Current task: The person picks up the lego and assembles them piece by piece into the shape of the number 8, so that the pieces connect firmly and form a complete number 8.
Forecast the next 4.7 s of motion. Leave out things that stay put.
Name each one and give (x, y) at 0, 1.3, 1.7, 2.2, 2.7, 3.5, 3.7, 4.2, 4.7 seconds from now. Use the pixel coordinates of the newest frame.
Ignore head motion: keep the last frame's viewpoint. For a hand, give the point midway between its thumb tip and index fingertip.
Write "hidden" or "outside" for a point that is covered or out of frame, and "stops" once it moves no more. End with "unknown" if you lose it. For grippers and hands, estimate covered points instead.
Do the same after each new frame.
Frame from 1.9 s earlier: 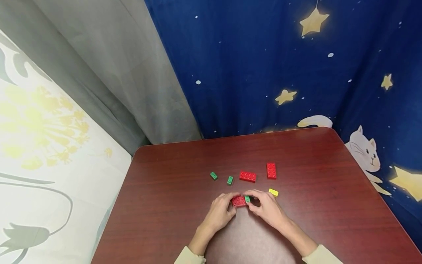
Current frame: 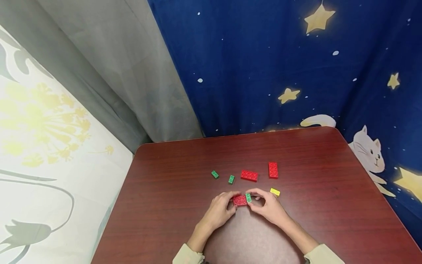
small green lego brick: (215, 174) (214, 174) (215, 173) (215, 175) (219, 180) (230, 193) (233, 195) stops
left hand: (235, 200) (211, 172) (212, 173) (213, 174) (217, 179) (229, 193) (231, 195) (233, 198) (233, 198)

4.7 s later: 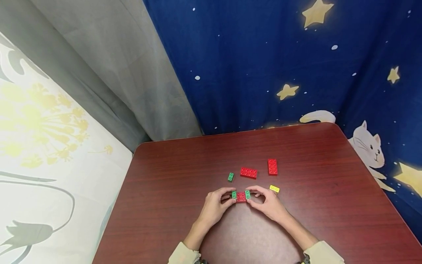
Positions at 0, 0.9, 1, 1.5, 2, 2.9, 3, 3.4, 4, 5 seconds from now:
red lego brick: (249, 173) (249, 173) (249, 173) (249, 173) (249, 173) (249, 172) (249, 172) (248, 173) (246, 172) (243, 183)
right hand: (243, 197) (243, 196) (243, 196) (243, 197) (243, 193) (249, 170) (249, 171) (248, 174) (246, 173) (244, 185)

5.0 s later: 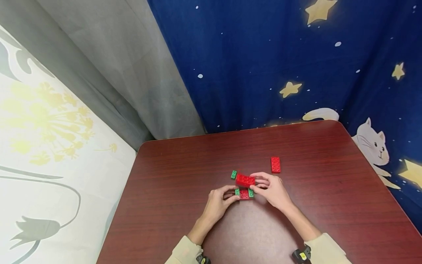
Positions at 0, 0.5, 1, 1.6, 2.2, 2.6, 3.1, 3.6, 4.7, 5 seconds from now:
red lego brick: (245, 180) (245, 188) stops
right hand: (247, 183) (246, 190) stops

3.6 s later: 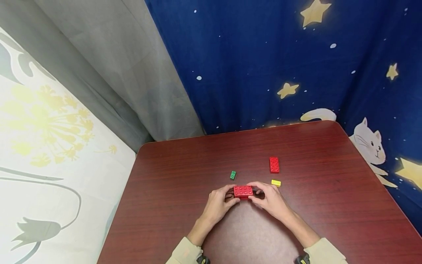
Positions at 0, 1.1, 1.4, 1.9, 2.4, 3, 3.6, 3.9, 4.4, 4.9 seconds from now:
right hand: (245, 192) (244, 191) (244, 191) (243, 191) (243, 191) (243, 192) (244, 192) (247, 188) (275, 181) (269, 184)

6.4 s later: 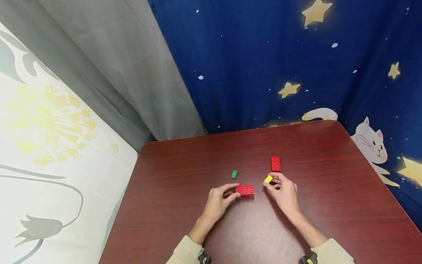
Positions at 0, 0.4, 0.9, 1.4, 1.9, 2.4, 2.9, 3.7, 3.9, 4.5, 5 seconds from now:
small yellow lego brick: (268, 180) (265, 180) (257, 182) (252, 186) stops
right hand: (263, 180) (260, 181) (252, 183) (247, 188) stops

